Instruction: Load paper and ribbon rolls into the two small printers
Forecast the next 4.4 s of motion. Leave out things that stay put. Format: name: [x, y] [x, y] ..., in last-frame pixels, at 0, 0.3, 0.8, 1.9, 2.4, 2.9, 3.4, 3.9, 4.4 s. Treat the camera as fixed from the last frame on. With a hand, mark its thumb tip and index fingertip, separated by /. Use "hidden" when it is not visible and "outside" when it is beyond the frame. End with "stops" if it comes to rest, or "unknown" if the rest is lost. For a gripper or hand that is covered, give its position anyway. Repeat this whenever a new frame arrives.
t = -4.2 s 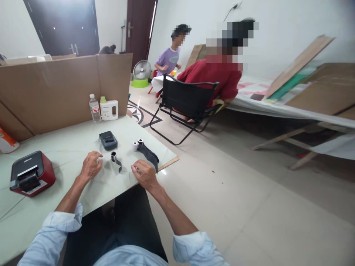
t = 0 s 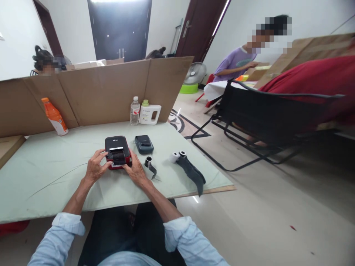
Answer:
red and black label printer: [118, 152] [118, 152] [118, 152] [116, 152] [116, 149] [112, 147] [113, 146] [113, 138] [113, 138]
black ribbon roll with long tail: hidden hidden hidden [116, 156] [117, 153] [113, 151] [112, 148] [114, 144] [112, 141]
left hand: [110, 161]/[109, 153] [110, 161]/[109, 154] [110, 161]/[109, 155] [109, 160]/[108, 155] [108, 154]/[110, 146] [112, 142]/[113, 138] [107, 142]/[107, 138] [109, 151]/[111, 146] [114, 146]/[114, 144]

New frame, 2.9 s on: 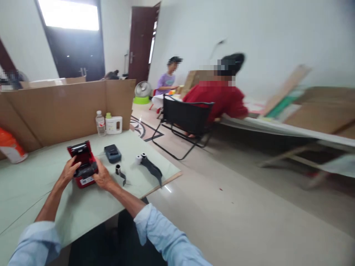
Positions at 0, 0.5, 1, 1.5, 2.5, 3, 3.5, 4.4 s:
black ribbon roll with long tail: [85, 169] [84, 167] [85, 162] [83, 160] [105, 164] [155, 149] [153, 157] [140, 163]
left hand: [83, 160]/[84, 156] [78, 161]/[78, 157] [81, 171]/[83, 165] [85, 164]/[85, 162] [103, 165]/[110, 163] [150, 147]/[156, 146] [151, 157]/[155, 153] [134, 164]/[142, 163]
right hand: [90, 172]/[92, 156] [89, 169]/[85, 156] [88, 156]/[85, 158] [81, 146]/[81, 150] [131, 181]/[129, 183] [174, 166]/[171, 168] [164, 169]/[164, 163] [152, 172]/[148, 170]

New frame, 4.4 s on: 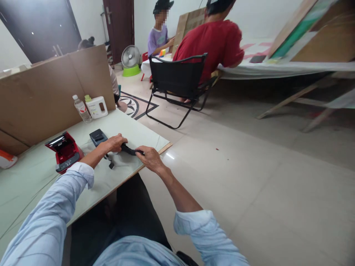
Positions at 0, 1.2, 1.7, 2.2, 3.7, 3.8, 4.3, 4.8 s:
thin ribbon roll with short gray tail: [108, 159] [108, 160] [111, 161] [113, 161] [79, 159] [89, 157] [112, 158] [112, 158]
white paper roll with dark tail: [114, 154] [114, 154] [114, 154] [114, 154] [114, 154] [114, 154] [114, 154] [113, 147]
left hand: [118, 149]/[127, 145] [100, 163]/[108, 156] [104, 164]/[112, 158] [105, 163]/[112, 159] [73, 162]/[78, 157] [82, 160]/[89, 156] [109, 152]/[113, 147] [112, 150]/[115, 143]

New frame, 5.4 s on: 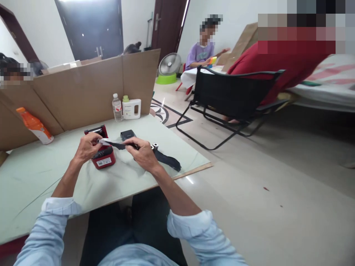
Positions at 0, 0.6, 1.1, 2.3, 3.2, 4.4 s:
white paper roll with dark tail: [102, 141] [99, 149] [99, 152] hidden hidden hidden
left hand: [101, 144]/[103, 140] [96, 150]/[99, 148] [88, 144]/[87, 136] [96, 164]/[95, 150] [98, 164]/[95, 149] [100, 165]/[94, 148]
right hand: [127, 146]/[122, 146] [107, 154]/[102, 154] [103, 150]/[99, 151] [102, 167]/[95, 165] [110, 160]/[107, 145] [111, 160]/[108, 145]

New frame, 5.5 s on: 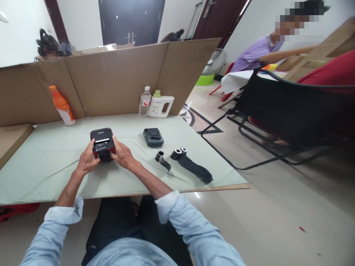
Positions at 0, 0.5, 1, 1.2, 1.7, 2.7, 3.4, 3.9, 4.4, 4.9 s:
red and black label printer: [103, 144] [96, 147] stops
small dark gray printer: [153, 137] [153, 137] [153, 137] [153, 137] [153, 137] [153, 137] [153, 135] [142, 132] [126, 145] [126, 146]
left hand: [99, 157]/[94, 139] [92, 160]/[87, 143] [88, 159]/[88, 146] [87, 158]/[88, 145] [91, 156]/[88, 143] [91, 156]/[93, 145] [151, 147]/[149, 138] [140, 143]/[139, 137] [120, 156]/[121, 145] [117, 147]/[109, 134]
right hand: [110, 154]/[111, 135] [104, 159]/[107, 140] [102, 161]/[105, 145] [102, 160]/[104, 144] [102, 159]/[104, 145] [105, 159]/[105, 150] [158, 133]/[162, 134] [144, 134]/[146, 135] [127, 156]/[132, 142] [128, 156]/[133, 143]

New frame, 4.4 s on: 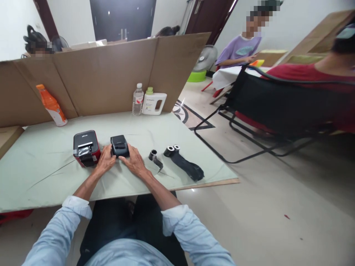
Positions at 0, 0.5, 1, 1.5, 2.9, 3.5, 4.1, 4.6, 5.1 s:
left hand: [114, 156]/[114, 145] [111, 148]/[101, 135] [110, 152]/[111, 141] [111, 153]/[114, 144] [110, 146]/[114, 137] [78, 147]/[77, 146] [108, 146]/[112, 144] [111, 145]/[114, 138] [113, 145]/[113, 136]

